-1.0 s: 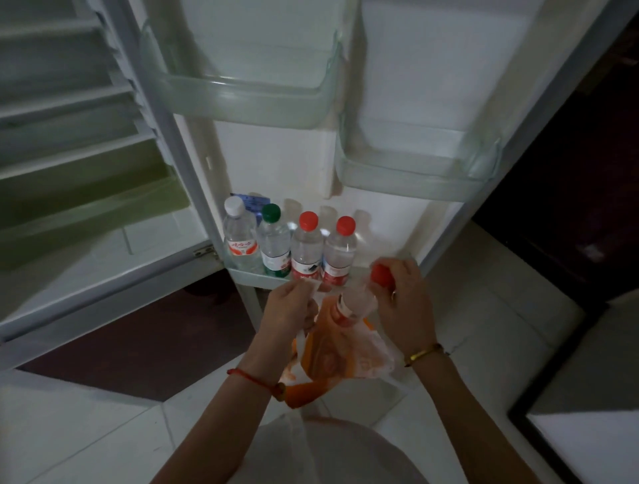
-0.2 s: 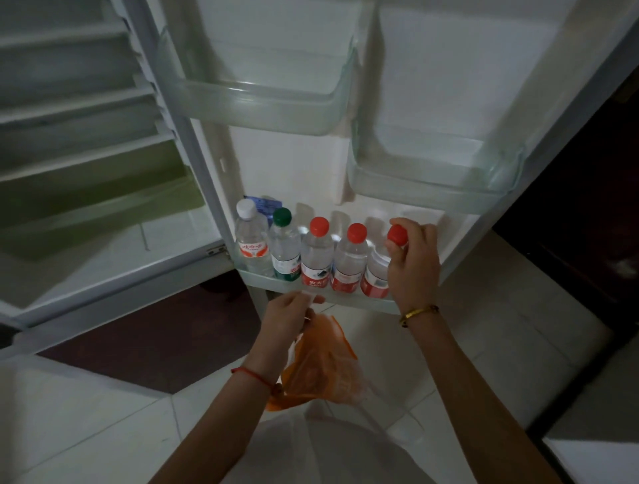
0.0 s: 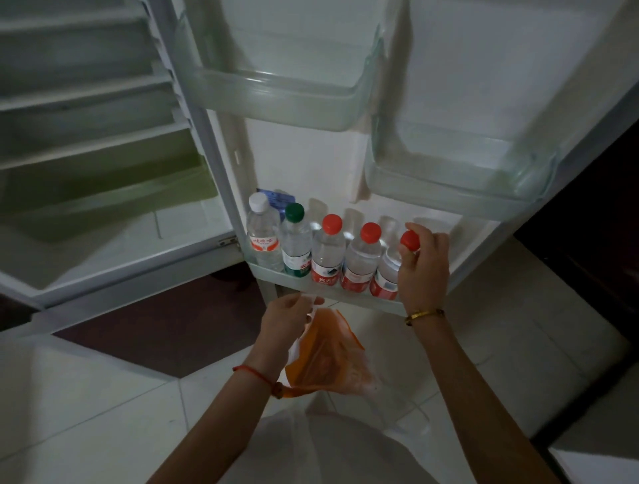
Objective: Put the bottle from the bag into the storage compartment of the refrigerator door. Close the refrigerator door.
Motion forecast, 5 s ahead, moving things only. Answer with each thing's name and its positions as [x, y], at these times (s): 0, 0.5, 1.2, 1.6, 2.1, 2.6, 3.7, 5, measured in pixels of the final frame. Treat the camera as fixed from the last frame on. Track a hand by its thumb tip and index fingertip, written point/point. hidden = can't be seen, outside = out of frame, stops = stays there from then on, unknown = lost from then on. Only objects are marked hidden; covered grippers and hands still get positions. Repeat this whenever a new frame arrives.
orange and white plastic bag: [326, 356] [304, 342] [224, 374] [214, 419] stops
dark red refrigerator door: [384, 135] [384, 135] [384, 135] [384, 135] [384, 135] [384, 135] [379, 41] [381, 149]
left hand: [310, 295]/[322, 300] [272, 312]/[279, 311] [158, 353]/[166, 364] [98, 315]/[94, 311] [204, 225]/[198, 200] [301, 199]/[300, 159] [578, 219]/[579, 178] [613, 438]/[612, 428]
right hand: [403, 246]/[407, 227] [367, 255]/[370, 244] [268, 286]/[264, 282] [263, 277]/[260, 274] [292, 231]/[292, 210] [395, 211]/[405, 182] [604, 161]/[603, 134] [637, 388]/[588, 307]

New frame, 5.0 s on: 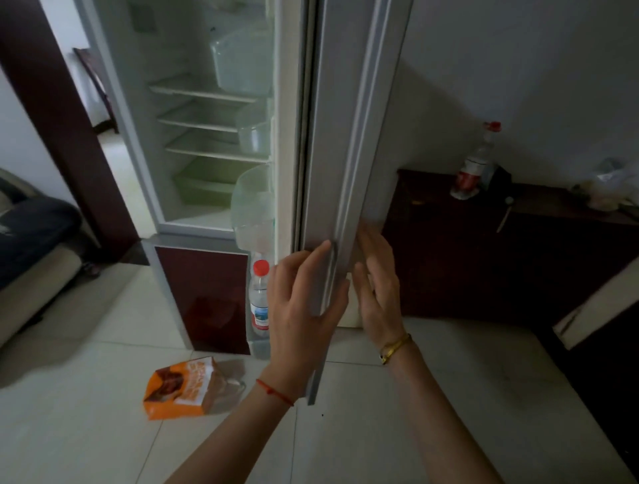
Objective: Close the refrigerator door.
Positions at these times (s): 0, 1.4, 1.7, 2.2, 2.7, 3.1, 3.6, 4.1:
dark red refrigerator door: [324, 160] [122, 117] [123, 100] [133, 69] [149, 67] [156, 75] [161, 80] [161, 82]
left hand: [341, 280]/[322, 244] [34, 203]/[9, 165] [42, 190]/outside [66, 164]/[28, 118] [81, 147]/[52, 107] [84, 145]/[63, 110] [96, 146]/[83, 114] [93, 144]/[79, 112]
right hand: [357, 257]/[356, 224] [82, 194]/[85, 158] [81, 177]/[78, 143] [77, 147]/[83, 123] [93, 139]/[102, 111] [108, 140]/[114, 106] [117, 141]/[114, 104] [114, 139]/[116, 105]

